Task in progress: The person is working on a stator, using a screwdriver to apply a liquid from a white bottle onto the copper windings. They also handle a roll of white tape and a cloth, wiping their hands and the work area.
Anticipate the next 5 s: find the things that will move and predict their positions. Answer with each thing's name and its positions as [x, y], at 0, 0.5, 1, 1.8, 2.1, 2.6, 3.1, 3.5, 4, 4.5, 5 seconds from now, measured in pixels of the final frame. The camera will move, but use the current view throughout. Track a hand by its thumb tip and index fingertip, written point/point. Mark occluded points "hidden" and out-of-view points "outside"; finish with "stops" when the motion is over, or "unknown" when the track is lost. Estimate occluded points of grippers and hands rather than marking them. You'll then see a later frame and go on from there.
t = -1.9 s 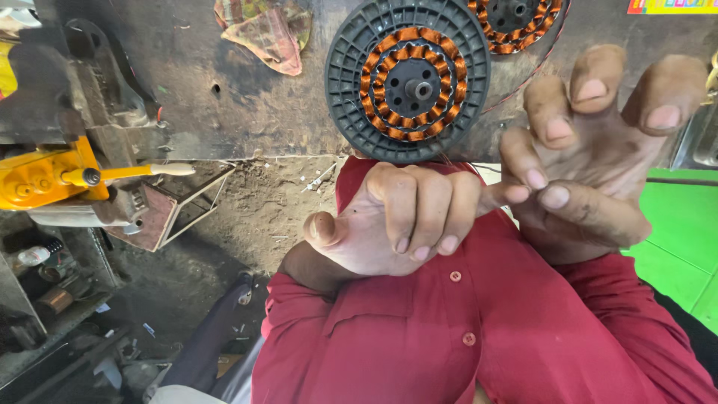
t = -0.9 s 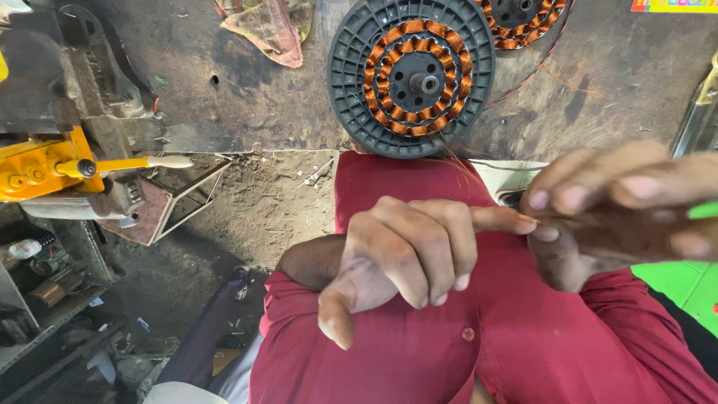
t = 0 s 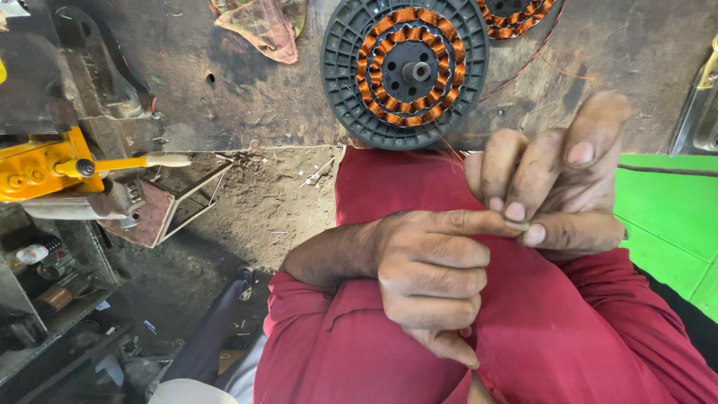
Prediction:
left hand: [471, 350]/[460, 295] [476, 204]/[435, 238] [491, 200]/[452, 230] [407, 132]/[426, 97] [446, 124]/[446, 98] [454, 111]/[498, 75] [459, 103]/[496, 74] [460, 109]/[490, 82] [459, 110]/[489, 85] [460, 111]/[492, 88] [456, 105]/[490, 84]
right hand: [521, 232]/[586, 149] [501, 230]/[499, 210] [495, 214]/[505, 202] [425, 149]/[422, 126] [470, 126]/[464, 117] [534, 96]/[536, 86] [478, 107]/[482, 98] [488, 98]/[493, 91] [502, 93]/[504, 80] [515, 128]/[512, 115] [483, 133]/[483, 113]

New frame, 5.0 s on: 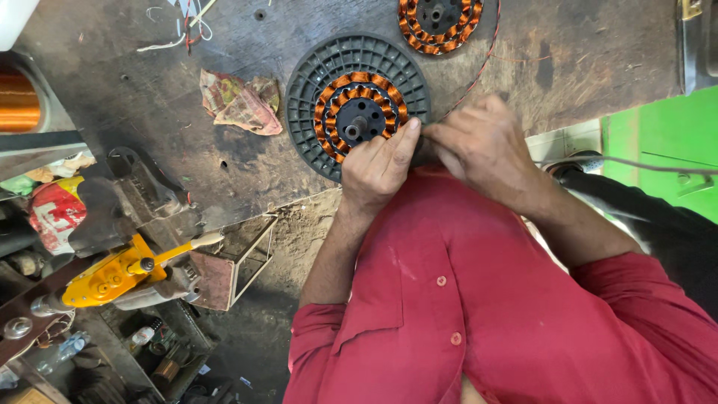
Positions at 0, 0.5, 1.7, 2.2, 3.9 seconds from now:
copper-wound stator: [360, 119] [360, 119] [360, 119] [360, 119] [282, 81]
black spool of red wire: [358, 108] [358, 108] [358, 108] [358, 108] [284, 68]
left hand: [400, 136]/[412, 116] [404, 138]/[417, 117] [441, 159]/[460, 134] [451, 167]/[473, 143] [340, 122]/[264, 97]
right hand: [436, 151]/[428, 135] [430, 131]/[426, 125] [479, 161]/[475, 149] [466, 180]/[468, 170] outside

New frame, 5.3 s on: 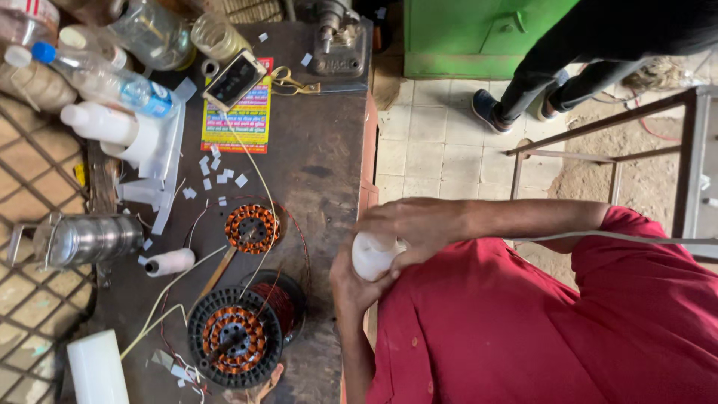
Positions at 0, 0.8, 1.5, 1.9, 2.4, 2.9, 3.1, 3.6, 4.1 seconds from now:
white plastic bottle: [376, 258] [356, 273] [321, 205] [316, 210] [315, 209] [305, 199] [301, 195] [304, 185] [299, 183]
round white bottle cap: [379, 239] [354, 145] [339, 86] stops
metal tool drawer: hidden hidden hidden hidden [455, 82] [453, 104] [449, 106] [463, 95] [459, 94]
left hand: [389, 267]/[360, 234] [374, 287]/[339, 252] [345, 191]/[317, 202] [342, 191]/[306, 215] [341, 191]/[309, 208] [333, 182]/[299, 207] [331, 178]/[299, 200] [332, 168]/[300, 188] [328, 165]/[302, 185]
right hand: [393, 268]/[352, 229] [371, 270]/[355, 253] [406, 87]/[404, 88] [408, 65]/[396, 74] [485, 81]/[477, 82] [496, 83]/[481, 87] [503, 79]/[486, 85] [531, 60]/[512, 62] [530, 38]/[535, 33]

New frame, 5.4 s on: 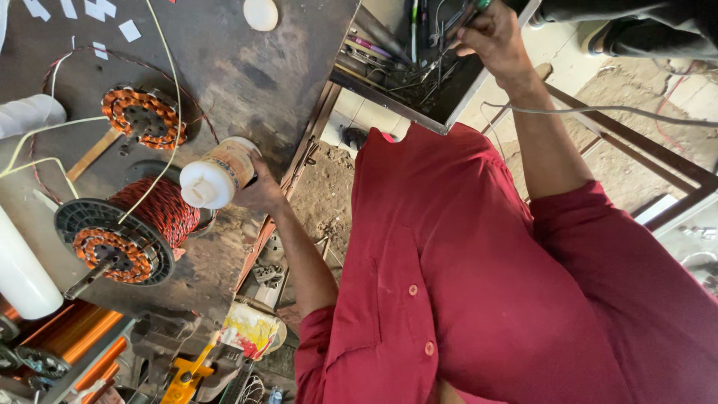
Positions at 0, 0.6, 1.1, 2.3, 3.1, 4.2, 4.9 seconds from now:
white plastic bottle: [220, 173] [215, 176] [230, 204] [314, 348] outside outside outside
metal tool drawer: [426, 58] [426, 58] [441, 41] hidden hidden hidden hidden
small green-handled tool: [466, 25] [367, 41] hidden hidden hidden hidden hidden
left hand: [254, 152]/[222, 167] [251, 154]/[222, 176] [257, 177]/[218, 202] [330, 343]/[308, 355] outside outside outside
right hand: [461, 33]/[464, 18] [567, 8]/outside [522, 17]/[488, 9] [340, 177]/[356, 160] [314, 391]/[316, 388] outside outside

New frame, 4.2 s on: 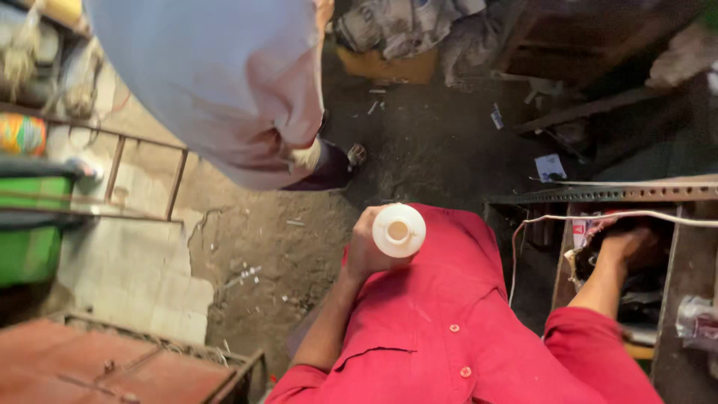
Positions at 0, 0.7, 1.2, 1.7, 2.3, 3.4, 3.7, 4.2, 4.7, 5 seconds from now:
white plastic bottle: [398, 231] [412, 232] [409, 291] [384, 379] [214, 391] [68, 324] [66, 320] [70, 311] [70, 306] [69, 302]
long green-handled screwdriver: hidden [685, 118] [475, 223] [366, 248] [134, 335] outside outside outside outside outside
left hand: [417, 243]/[400, 214] [434, 245]/[399, 222] [431, 312]/[374, 284] [399, 396]/outside outside [21, 344]/[3, 389] [14, 338]/[2, 384] [32, 330]/[3, 378] [35, 330]/[4, 372] [39, 328]/[5, 370]
right hand: [626, 203]/[631, 199] [666, 115]/[673, 115] [479, 222]/[470, 196] [370, 255]/[345, 240] [146, 350]/[127, 337] outside outside outside outside outside

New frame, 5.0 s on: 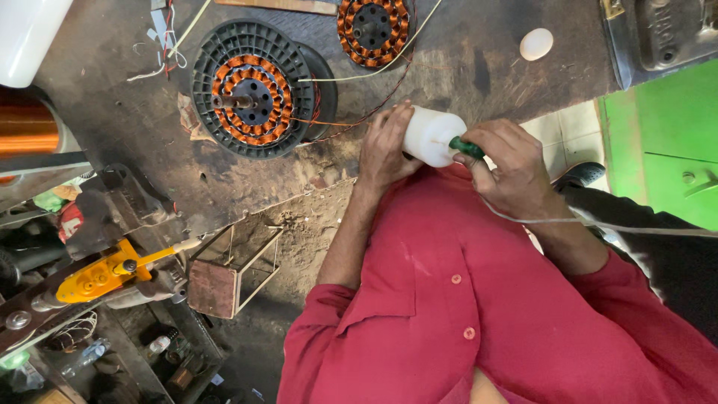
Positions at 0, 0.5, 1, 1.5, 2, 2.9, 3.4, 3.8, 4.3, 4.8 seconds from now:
copper-wound stator: [250, 100] [250, 100] [250, 100] [250, 100] [250, 100] [264, 98] [283, 113] stops
black spool of red wire: [263, 89] [263, 89] [263, 89] [263, 89] [263, 89] [264, 90] [273, 119] stops
white plastic bottle: [431, 136] [439, 134] [449, 96] [453, 70] [532, 2] stops
long green-handled screwdriver: [461, 145] [477, 136] [491, 88] [519, 76] [562, 53] outside [697, 2] [458, 70] [370, 101] [367, 100]
left hand: [421, 154]/[411, 107] [426, 155]/[417, 105] [445, 131]/[424, 75] [448, 110]/[419, 52] [424, 130]/[392, 86] [285, 147]/[243, 132] [282, 168]/[302, 165] [303, 181]/[311, 173] [303, 189]/[311, 177] [306, 197]/[314, 185]
right hand: [461, 155]/[466, 142] [470, 145]/[481, 129] [497, 87]/[520, 74] [553, 74]/[581, 45] [631, 47]/[634, 32] outside outside [508, 55]/[496, 66] [398, 71]/[395, 78] [392, 71]/[392, 75]

